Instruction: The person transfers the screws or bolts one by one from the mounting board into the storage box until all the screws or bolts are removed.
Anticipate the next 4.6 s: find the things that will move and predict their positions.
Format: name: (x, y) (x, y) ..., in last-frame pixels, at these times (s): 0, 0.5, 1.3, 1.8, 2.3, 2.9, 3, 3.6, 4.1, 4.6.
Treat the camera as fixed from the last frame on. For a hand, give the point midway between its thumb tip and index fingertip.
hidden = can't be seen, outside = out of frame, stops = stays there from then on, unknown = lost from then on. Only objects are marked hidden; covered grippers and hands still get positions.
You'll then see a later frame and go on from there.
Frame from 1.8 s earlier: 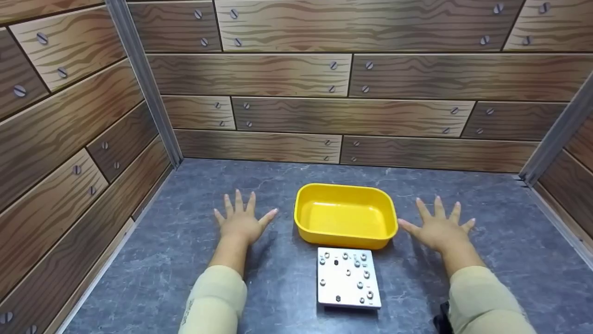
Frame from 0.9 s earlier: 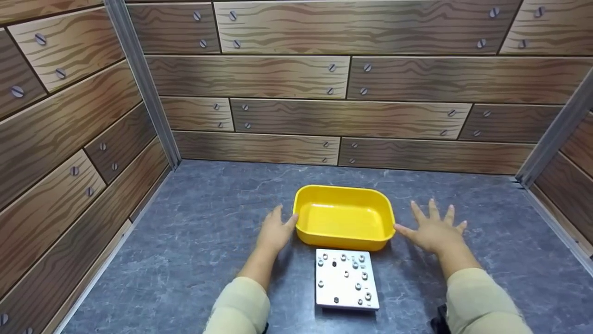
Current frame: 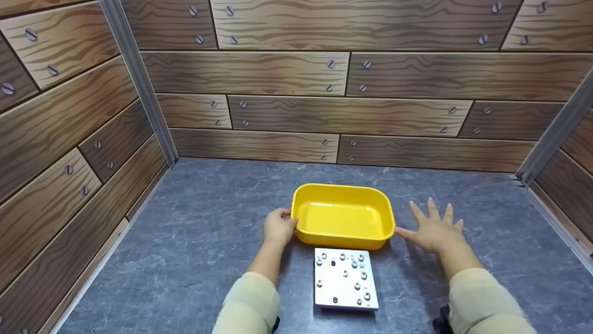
silver socket-head bolt: (361, 257) (361, 257) (361, 257) (361, 257) (362, 256) (362, 257) (362, 257) (362, 253) (367, 242) (365, 229)
right hand: (408, 218) (403, 217) (372, 225) (365, 242) (368, 261) (367, 261) (367, 261) (366, 257) (373, 247) (374, 233)

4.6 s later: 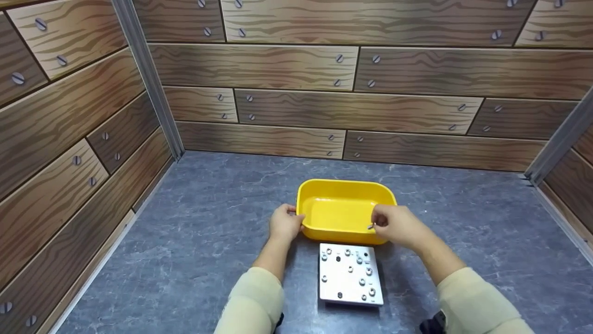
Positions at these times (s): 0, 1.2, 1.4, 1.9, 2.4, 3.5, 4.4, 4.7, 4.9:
silver socket-head bolt: (347, 252) (347, 252) (347, 252) (347, 252) (347, 252) (348, 250) (349, 241) (353, 232) (357, 226)
right hand: (380, 229) (389, 227) (388, 227) (368, 230) (354, 246) (354, 256) (354, 247) (358, 237) (362, 231)

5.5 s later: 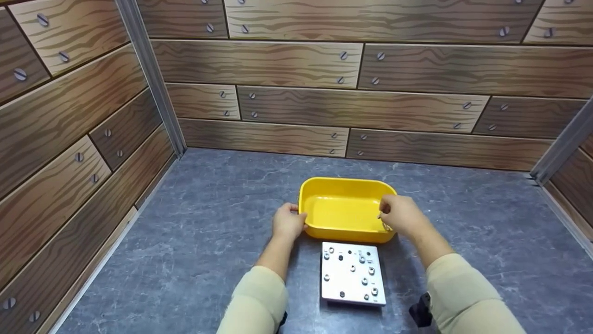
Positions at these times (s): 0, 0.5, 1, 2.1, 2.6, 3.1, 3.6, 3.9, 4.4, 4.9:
right hand: (387, 217) (392, 225) (392, 225) (369, 225) (354, 234) (342, 244) (339, 252) stops

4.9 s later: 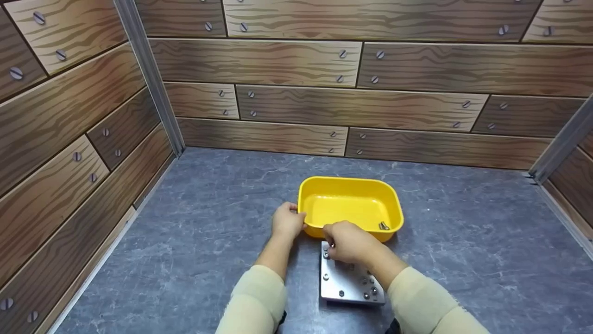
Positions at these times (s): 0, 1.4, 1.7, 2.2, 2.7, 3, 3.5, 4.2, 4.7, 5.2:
silver socket-head bolt: (332, 244) (362, 222) (363, 224) (363, 227) (363, 227) hidden hidden hidden hidden hidden
right hand: (338, 251) (369, 224) (376, 227) (383, 227) (377, 226) (369, 229) (359, 246) (348, 260) stops

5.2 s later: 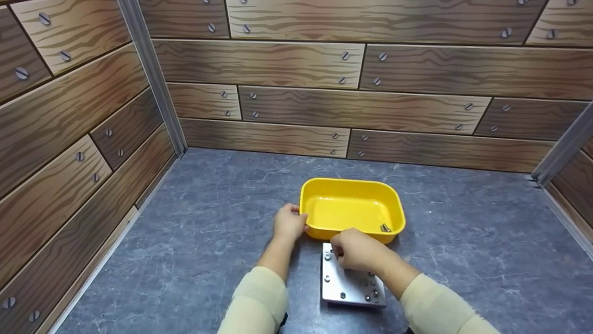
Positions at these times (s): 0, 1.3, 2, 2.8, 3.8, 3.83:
black bolt: (340, 255) (352, 224) (374, 225) (375, 229) hidden hidden
right hand: (348, 260) (361, 228) (385, 228) (393, 224) (380, 226) (379, 227)

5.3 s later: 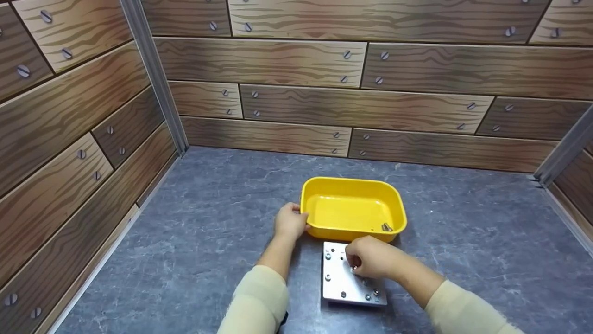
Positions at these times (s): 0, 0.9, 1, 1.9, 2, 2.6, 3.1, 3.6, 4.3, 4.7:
silver socket-head bolt: (355, 267) (354, 265) (354, 264) (355, 261) (355, 258) (359, 233) (380, 221) (375, 228) (375, 228) hidden
right hand: (361, 270) (361, 268) (360, 267) (361, 266) (361, 263) (367, 235) (387, 223) (396, 222) (389, 223) (375, 233)

